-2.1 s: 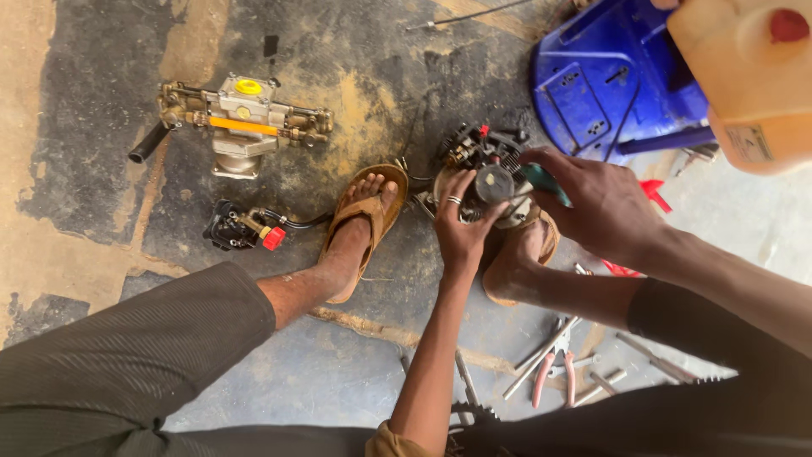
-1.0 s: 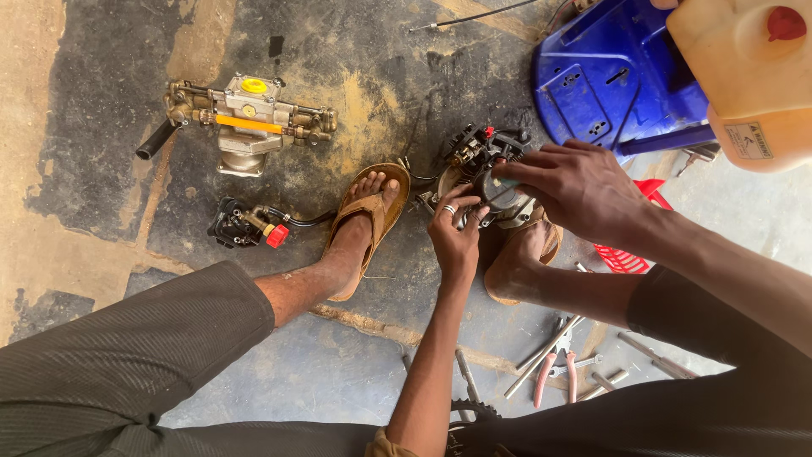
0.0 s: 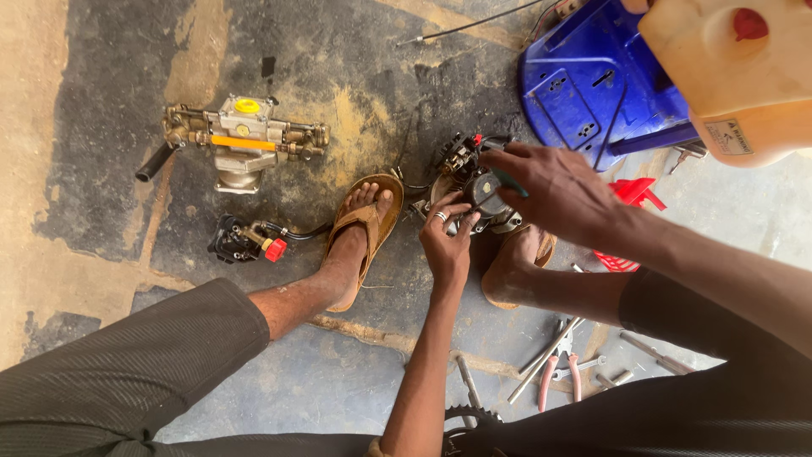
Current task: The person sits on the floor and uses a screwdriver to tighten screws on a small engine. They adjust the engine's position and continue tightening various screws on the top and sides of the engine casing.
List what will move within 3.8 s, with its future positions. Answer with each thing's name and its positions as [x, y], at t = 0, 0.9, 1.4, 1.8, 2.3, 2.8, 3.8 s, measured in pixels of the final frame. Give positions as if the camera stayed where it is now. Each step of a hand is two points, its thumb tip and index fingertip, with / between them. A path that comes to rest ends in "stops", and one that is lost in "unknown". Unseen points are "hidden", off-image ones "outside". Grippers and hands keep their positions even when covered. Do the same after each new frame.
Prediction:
teal T-handle screwdriver: [504, 183] [499, 181] [496, 184] [501, 192] [510, 200] [489, 183] [497, 194]
right hand: [499, 194]/[482, 160] [486, 203]/[492, 173] [494, 208]/[474, 171] [490, 204]/[480, 175] [490, 176]/[491, 173] [491, 195]/[512, 185] [490, 214]/[488, 177]

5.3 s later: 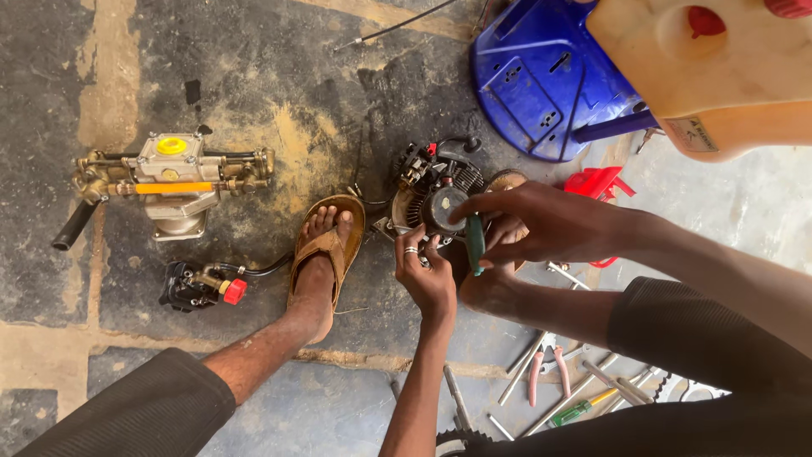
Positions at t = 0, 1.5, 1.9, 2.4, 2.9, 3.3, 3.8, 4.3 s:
teal T-handle screwdriver: [473, 240] [465, 219] [477, 221] [459, 221] [464, 225] [474, 216] [478, 212] [460, 208]
right hand: [481, 246]/[452, 216] [458, 231]/[442, 202] [469, 213]/[456, 199] [460, 226]/[437, 192] [462, 232]/[447, 196] [464, 211]/[488, 216] [465, 231]/[460, 199] [466, 225]/[460, 194]

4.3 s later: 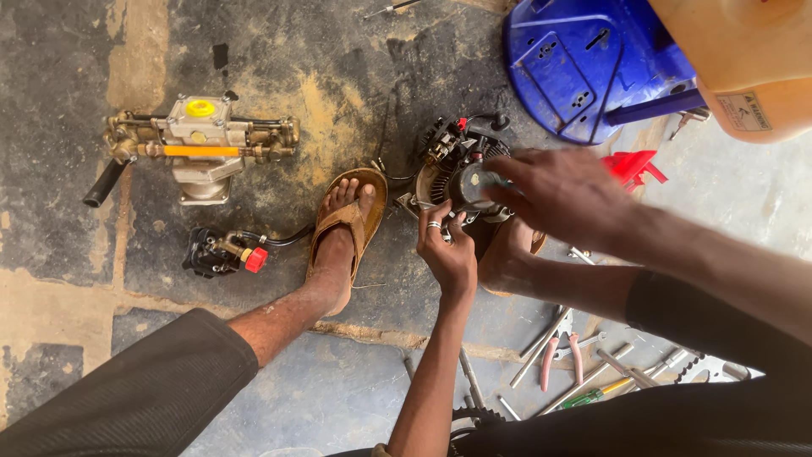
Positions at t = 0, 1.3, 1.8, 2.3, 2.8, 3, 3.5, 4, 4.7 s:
teal T-handle screwdriver: [490, 185] [506, 189] [496, 195] [501, 188] [495, 177] [506, 193] [502, 183] [502, 188] [516, 197]
right hand: [495, 202]/[490, 171] [506, 217]/[481, 178] [497, 202]/[471, 170] [499, 208]/[472, 169] [496, 191]/[523, 190] [495, 196]/[480, 160] [504, 192]/[539, 191] [502, 211]/[485, 171] [499, 194]/[486, 164]

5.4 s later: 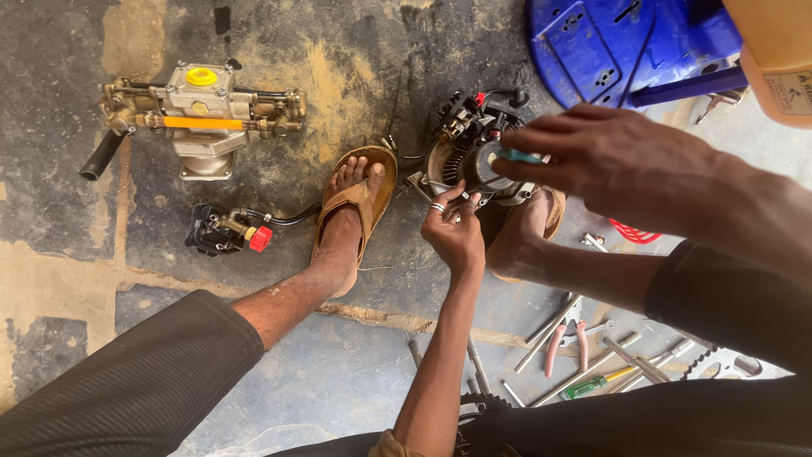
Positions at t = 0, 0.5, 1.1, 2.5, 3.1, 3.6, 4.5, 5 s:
right hand: [569, 174]/[497, 157] [572, 164]/[501, 144] [560, 171]/[496, 146] [565, 178]/[508, 146] [567, 170]/[493, 160] [572, 177]/[489, 155] [559, 179]/[493, 162] [543, 169]/[555, 169]

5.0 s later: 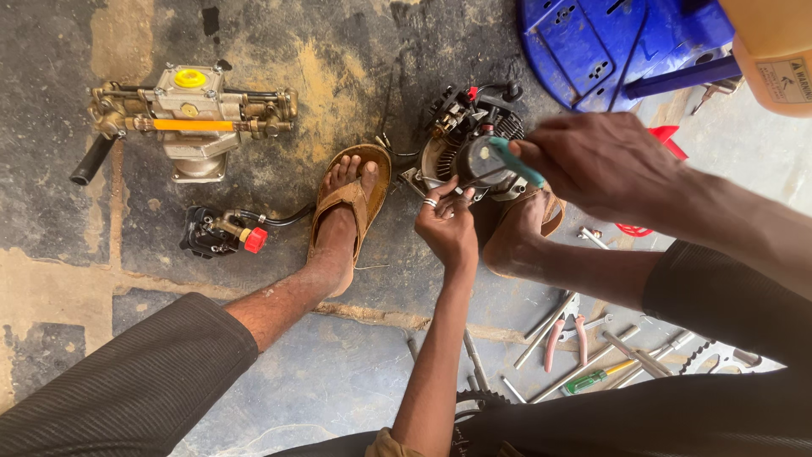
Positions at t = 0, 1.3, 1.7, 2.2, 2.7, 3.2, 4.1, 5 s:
teal T-handle screwdriver: [515, 164] [527, 181] [523, 171] [508, 159] [511, 188] [524, 185] [521, 165] [513, 163]
right hand: [536, 164]/[548, 164] [538, 188]/[535, 158] [522, 163]/[542, 171] [523, 178]/[548, 185] [543, 179]/[537, 160] [515, 182]/[553, 170] [535, 161]/[548, 164] [565, 181]/[492, 163]

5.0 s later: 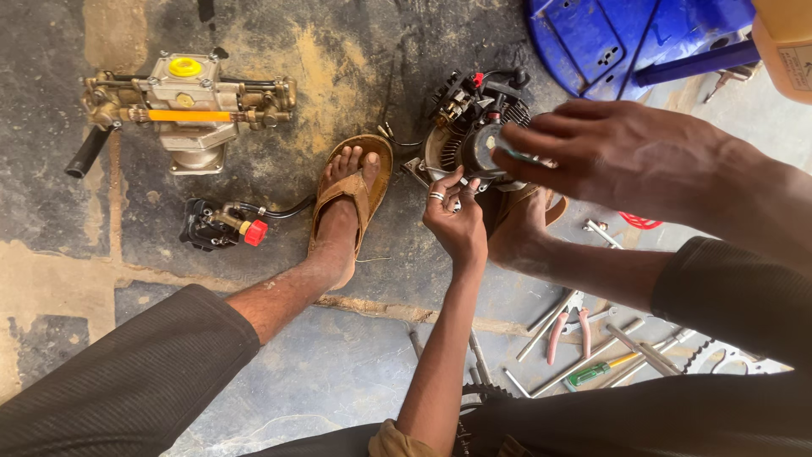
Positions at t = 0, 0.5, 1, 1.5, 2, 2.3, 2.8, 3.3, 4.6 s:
teal T-handle screwdriver: [519, 154] [526, 180] [514, 152] [509, 140] [500, 145] [493, 145] [481, 176] [482, 177] [550, 145]
left hand: [472, 184]/[465, 170] [474, 183]/[467, 168] [472, 183]/[466, 169] [470, 182]/[465, 166] [470, 182]/[466, 166] [471, 186]/[466, 172] [468, 184]/[461, 173] [469, 175]/[462, 166] [534, 165]/[480, 130]
right hand: [573, 172]/[497, 154] [552, 172]/[515, 155] [499, 154]/[544, 173] [496, 136]/[505, 112] [538, 178]/[485, 146] [538, 159]/[522, 153] [506, 165]/[522, 157] [498, 163]/[521, 168] [566, 153]/[551, 128]

